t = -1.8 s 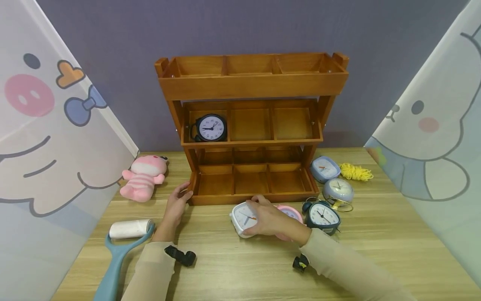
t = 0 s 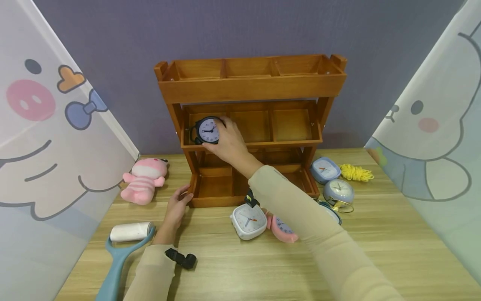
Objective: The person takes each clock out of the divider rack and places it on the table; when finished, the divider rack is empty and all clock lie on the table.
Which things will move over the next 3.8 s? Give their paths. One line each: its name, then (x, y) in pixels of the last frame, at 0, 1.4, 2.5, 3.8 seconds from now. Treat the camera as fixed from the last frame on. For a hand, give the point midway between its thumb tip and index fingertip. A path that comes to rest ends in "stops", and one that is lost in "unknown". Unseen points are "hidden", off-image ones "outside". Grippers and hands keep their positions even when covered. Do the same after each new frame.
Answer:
black twin-bell alarm clock: (209, 130) (206, 128) (217, 148) hidden
right hand: (205, 132) (202, 127) (212, 148) unknown

